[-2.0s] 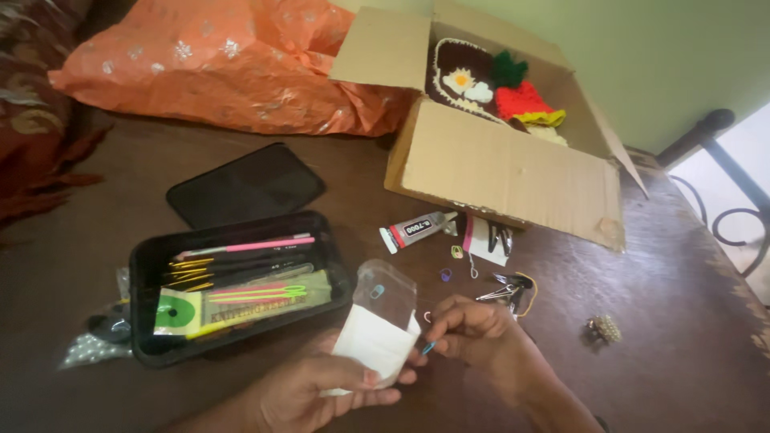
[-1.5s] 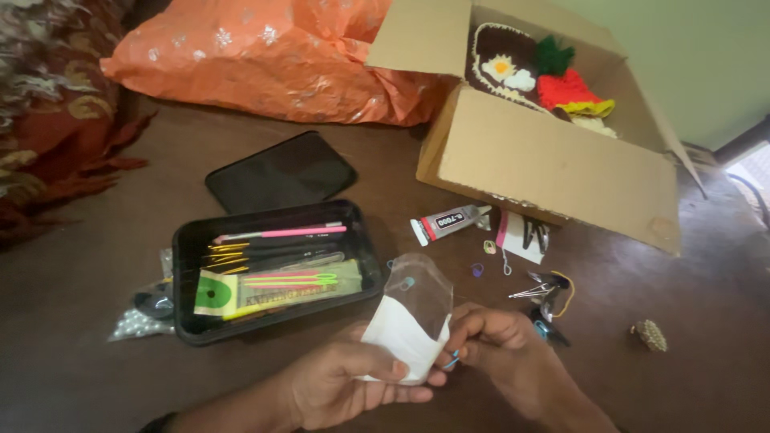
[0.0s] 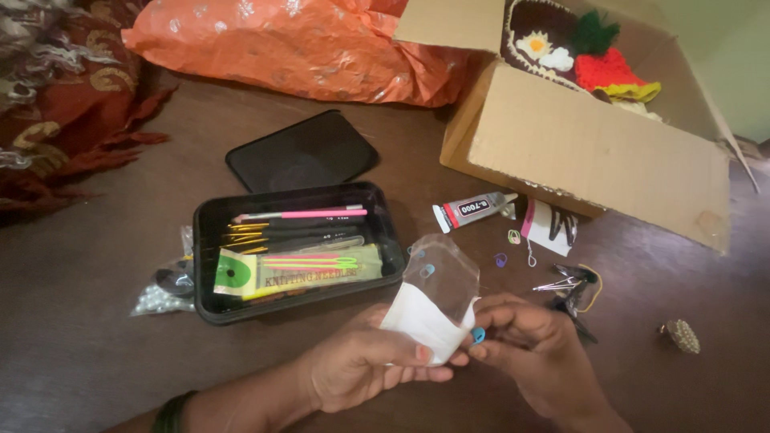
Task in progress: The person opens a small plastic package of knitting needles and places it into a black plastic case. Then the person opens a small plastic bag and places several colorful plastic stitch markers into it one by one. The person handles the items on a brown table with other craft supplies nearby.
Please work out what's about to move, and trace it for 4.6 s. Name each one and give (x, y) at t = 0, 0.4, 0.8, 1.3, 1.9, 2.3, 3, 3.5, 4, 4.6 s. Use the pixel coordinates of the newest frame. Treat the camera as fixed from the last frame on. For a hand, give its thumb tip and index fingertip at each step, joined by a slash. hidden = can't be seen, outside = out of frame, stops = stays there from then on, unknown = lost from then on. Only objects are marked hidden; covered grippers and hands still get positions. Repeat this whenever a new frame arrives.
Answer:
small clear plastic bag with white insert: (432, 302) (431, 299) (431, 299) (426, 297) (423, 296) (425, 299) (428, 306) (422, 302) (414, 293) (445, 359)
blue plastic stitch marker: (478, 336) (477, 334) (476, 334) (480, 324) (478, 324) (476, 330) (474, 334) (470, 331) (491, 312) (497, 363)
left hand: (421, 352)/(459, 322) (422, 350)/(458, 322) (423, 352)/(457, 323) (420, 345)/(459, 315) (414, 338)/(455, 313) (417, 342)/(453, 312) (420, 349)/(456, 317) (415, 349)/(452, 309) (418, 360)/(438, 293) (429, 396)/(465, 328)
right hand: (478, 352)/(472, 331) (474, 348)/(469, 327) (473, 348)/(468, 326) (472, 343)/(469, 321) (473, 340)/(470, 321) (473, 343)/(472, 328) (470, 347)/(473, 334) (470, 347)/(473, 323) (510, 316)/(491, 310) (519, 371)/(523, 354)

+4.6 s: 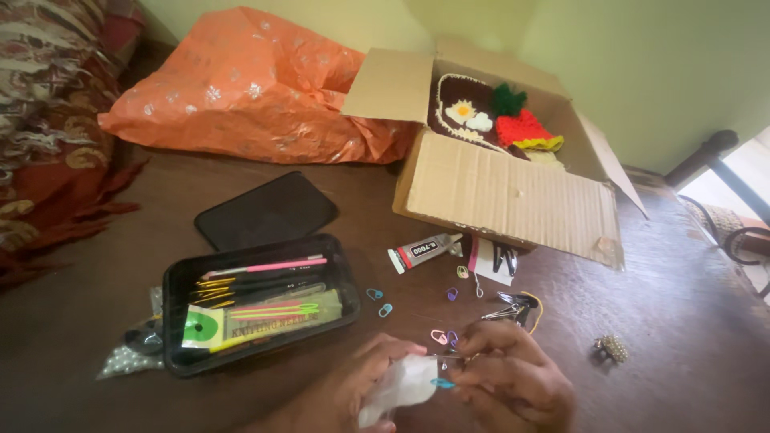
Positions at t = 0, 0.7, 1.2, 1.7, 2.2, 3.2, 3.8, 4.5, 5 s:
small clear plastic bag with white insert: (399, 387) (405, 393) (405, 392) (409, 394) (415, 397) (393, 342) stops
blue plastic stitch marker: (442, 384) (424, 392) hidden hidden hidden hidden hidden hidden hidden
left hand: (390, 426)/(418, 358) outside/(428, 364) (406, 430)/(425, 357) (406, 419)/(428, 365) (399, 397)/(427, 366) (392, 416)/(403, 328) (388, 417)/(400, 328) (380, 412)/(398, 341) (379, 408)/(400, 352)
right hand: (460, 389)/(462, 373) (436, 403)/(439, 382) (444, 394)/(448, 376) (475, 385)/(467, 338) (468, 368)/(459, 360) (467, 339)/(456, 327) (460, 347)/(454, 329) (463, 336)/(460, 317) (441, 341)/(440, 342)

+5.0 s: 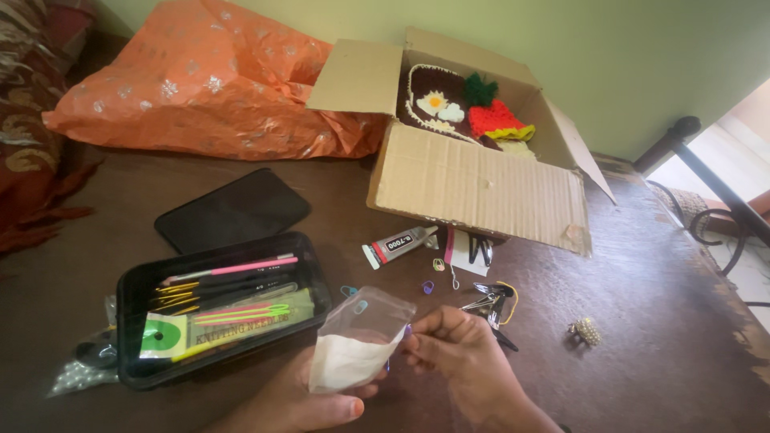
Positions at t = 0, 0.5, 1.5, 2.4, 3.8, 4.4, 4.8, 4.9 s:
purple plastic stitch marker: (407, 332) (399, 337) (402, 359) (405, 367) (399, 353) (400, 356) stops
left hand: (349, 409)/(372, 349) (350, 406)/(372, 342) (343, 401)/(381, 348) stops
right hand: (412, 337)/(411, 337) (402, 348)/(404, 345) (400, 374)/(394, 354) (400, 375)/(404, 365) (397, 371)/(393, 353) (401, 371)/(397, 358) stops

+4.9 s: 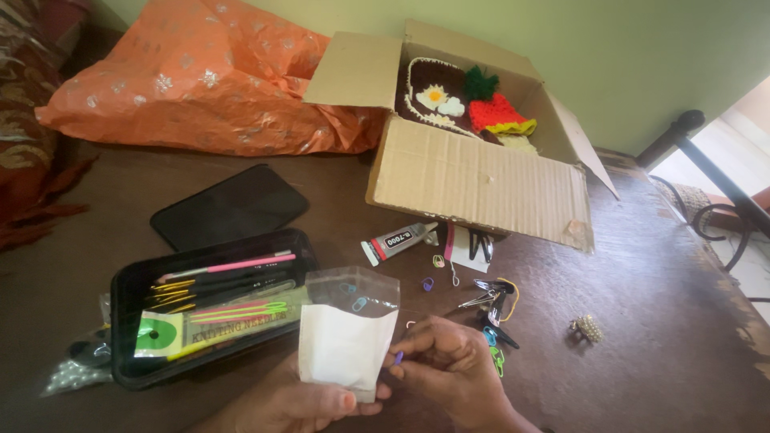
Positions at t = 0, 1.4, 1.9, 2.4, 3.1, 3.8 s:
small clear plastic bag with white insert: (348, 336) (369, 379) (371, 388) (365, 375) (359, 349) (359, 343)
purple plastic stitch marker: (398, 358) (416, 382) (389, 385) hidden hidden hidden
left hand: (343, 396)/(377, 337) (368, 405)/(380, 330) (376, 413)/(385, 334) (370, 416)/(380, 330) (364, 400)/(380, 322) (360, 399)/(380, 334)
right hand: (397, 371)/(399, 358) (431, 380)/(435, 370) (402, 389)/(407, 378) (425, 366)/(423, 355) (415, 333)/(415, 319) (416, 329)/(412, 319)

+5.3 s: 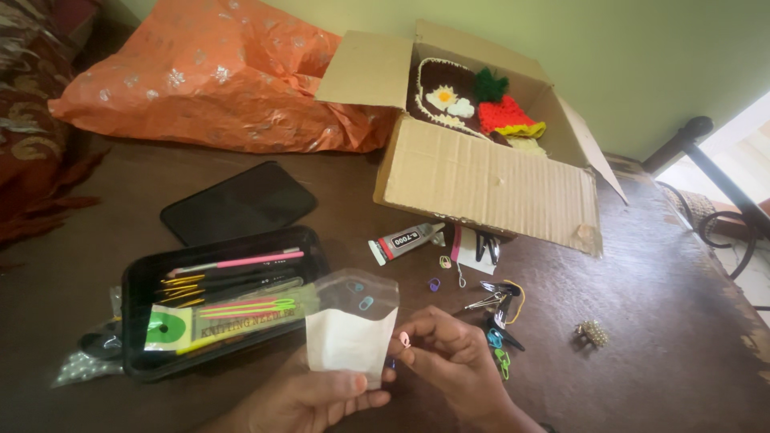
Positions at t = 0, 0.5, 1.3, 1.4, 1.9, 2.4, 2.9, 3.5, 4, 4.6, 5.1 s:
small clear plastic bag with white insert: (351, 330) (355, 332) (351, 338) (352, 336) (356, 337) (354, 337) (358, 344) (336, 319) (340, 327) (350, 337) (364, 337)
pink plastic stitch marker: (405, 340) (404, 348) (404, 352) (405, 346) (405, 348) (403, 351) (401, 363) (392, 323) (398, 334) (399, 355) (386, 359)
left hand: (355, 384)/(383, 335) (356, 385)/(381, 338) (350, 393)/(378, 333) (353, 390)/(379, 338) (354, 392)/(380, 340) (354, 391)/(381, 340) (355, 403)/(388, 350) (347, 367)/(374, 319) (343, 366)/(377, 327) (349, 376)/(382, 343) (371, 387)/(376, 374)
right hand: (405, 354)/(401, 341) (405, 362)/(400, 347) (405, 366)/(404, 351) (405, 364)/(403, 349) (405, 361)/(404, 350) (406, 363)/(401, 353) (403, 372)/(409, 362) (452, 366)/(427, 355) (420, 358)/(410, 322) (406, 369)/(396, 343) (392, 384)/(387, 363)

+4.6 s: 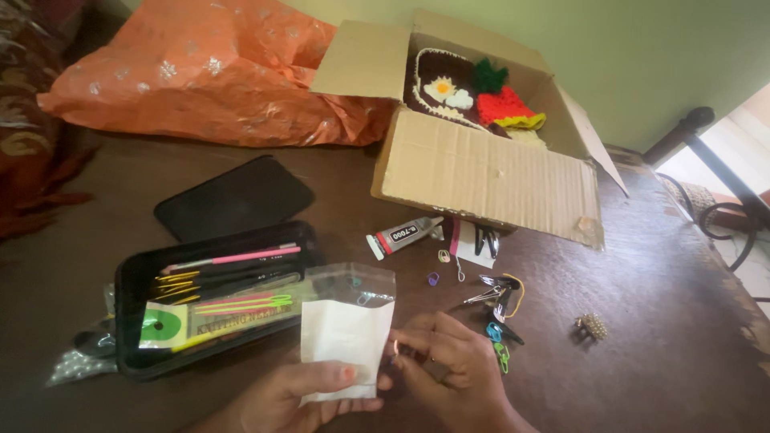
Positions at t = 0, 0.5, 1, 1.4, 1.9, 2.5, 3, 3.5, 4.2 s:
small clear plastic bag with white insert: (346, 331) (361, 330) (343, 326) (344, 327) (350, 339) (352, 345) (355, 348) (354, 346) (345, 324)
pink plastic stitch marker: (396, 348) (383, 351) (371, 355) (373, 356) (378, 362) (376, 367) (377, 369) (374, 367) (383, 357)
left hand: (345, 369)/(379, 336) (368, 380)/(374, 366) (357, 352)/(368, 351) (355, 352)/(367, 348) (361, 357)/(372, 351) (363, 364)/(371, 360) (365, 369)/(371, 372) (364, 370)/(370, 370) (354, 351)/(364, 346)
right hand: (404, 361)/(393, 336) (390, 377)/(384, 356) (462, 383)/(433, 356) (469, 390)/(428, 351) (385, 379)/(384, 347) (389, 375)/(383, 353) (390, 371)/(383, 358) (390, 372)/(380, 360) (410, 402)/(422, 383)

